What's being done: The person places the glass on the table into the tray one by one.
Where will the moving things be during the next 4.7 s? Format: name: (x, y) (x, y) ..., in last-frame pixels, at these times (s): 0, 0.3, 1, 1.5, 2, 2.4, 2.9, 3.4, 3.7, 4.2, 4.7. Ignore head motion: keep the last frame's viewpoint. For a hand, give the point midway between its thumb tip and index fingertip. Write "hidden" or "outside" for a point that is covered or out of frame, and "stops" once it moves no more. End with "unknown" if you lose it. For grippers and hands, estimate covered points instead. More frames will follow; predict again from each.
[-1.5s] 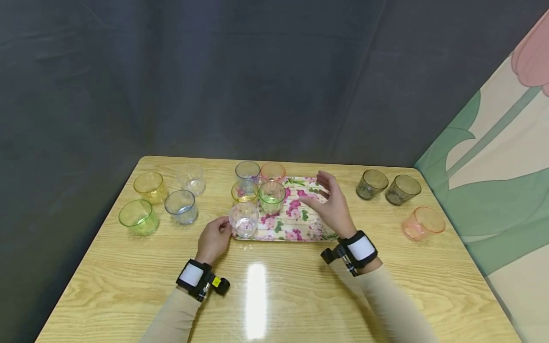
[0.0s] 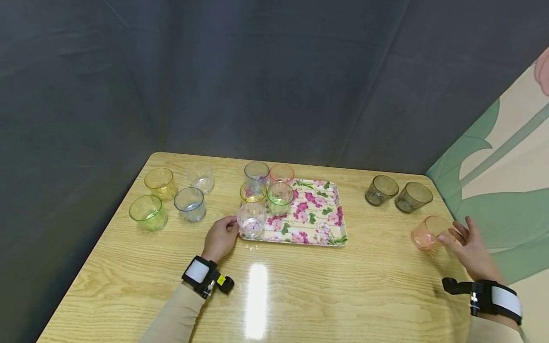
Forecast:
pink glass: (431, 233) (431, 234) (431, 234) (429, 234) (422, 224) (406, 220) (370, 219) (334, 223) (320, 224) (303, 225) (294, 225)
right hand: (464, 226) (454, 227) (443, 230) (443, 229) (430, 222) (410, 219) (375, 218) (339, 223) (324, 225) (307, 225) (299, 223)

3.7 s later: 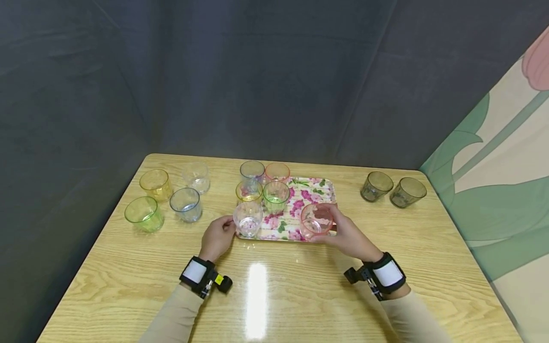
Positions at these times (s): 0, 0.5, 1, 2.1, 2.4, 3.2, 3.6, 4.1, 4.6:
pink glass: (316, 221) (300, 223) (291, 223) (280, 221) stops
right hand: (320, 222) (303, 223) (295, 221) (285, 221) (284, 220) (283, 221) (283, 221) (293, 217) (331, 214)

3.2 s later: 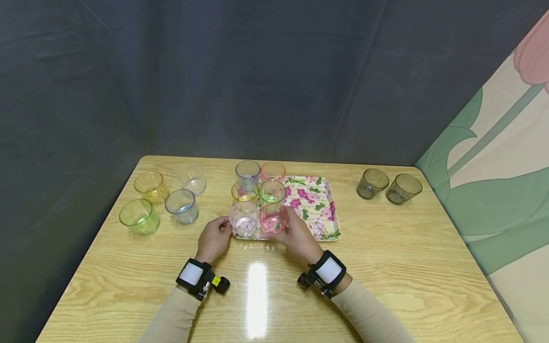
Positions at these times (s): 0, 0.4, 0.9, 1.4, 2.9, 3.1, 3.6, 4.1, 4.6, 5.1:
right hand: (279, 220) (279, 220) (289, 216) (328, 213) (344, 239) stops

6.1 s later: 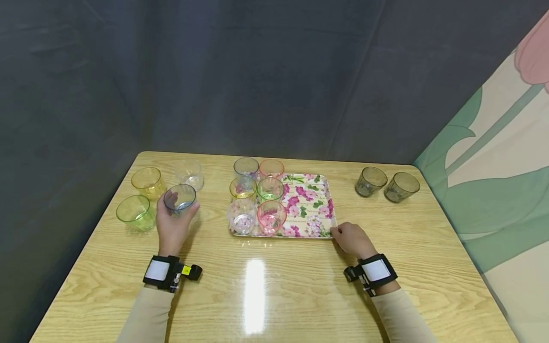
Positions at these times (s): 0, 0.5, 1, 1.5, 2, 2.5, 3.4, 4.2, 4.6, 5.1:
blue glass: (181, 201) (192, 198) (223, 206) (278, 234) (290, 235) (292, 236) (312, 223) (320, 198) (314, 184) (299, 177)
left hand: (190, 197) (200, 195) (233, 205) (284, 234) (288, 236) (280, 236) (235, 218) (237, 221) stops
right hand: (342, 236) (343, 233) (328, 212) (311, 202) (306, 217) (304, 234) (324, 221) (329, 195) (322, 182) (308, 176)

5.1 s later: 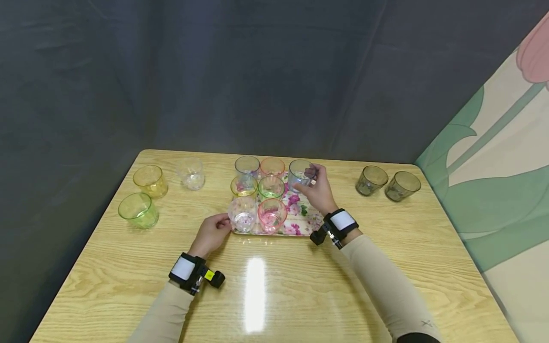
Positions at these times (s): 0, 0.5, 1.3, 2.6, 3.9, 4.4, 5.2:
left hand: (237, 221) (238, 221) (238, 220) (238, 221) (237, 220) (226, 209) (135, 183)
right hand: (309, 174) (303, 176) (303, 173) (339, 186) (344, 234) stops

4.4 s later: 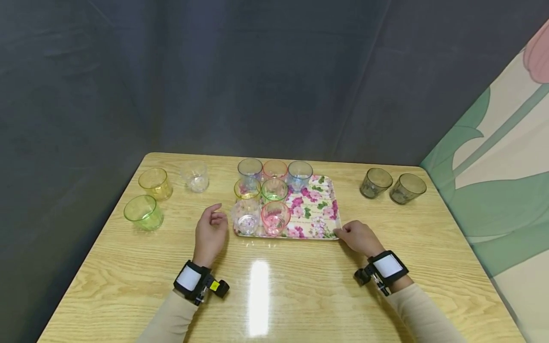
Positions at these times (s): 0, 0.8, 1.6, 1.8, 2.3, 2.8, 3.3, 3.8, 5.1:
green glass: (144, 212) (144, 212) (144, 212) (143, 212) (143, 213) (151, 209) (167, 207) (182, 207) (293, 251)
left hand: (229, 211) (139, 185) (144, 204) (150, 206) (151, 207) (160, 204) (176, 202) (191, 204) (291, 247)
right hand: (348, 236) (347, 236) (346, 237) (345, 237) (345, 237) (346, 237) (346, 235) (353, 223) (317, 224)

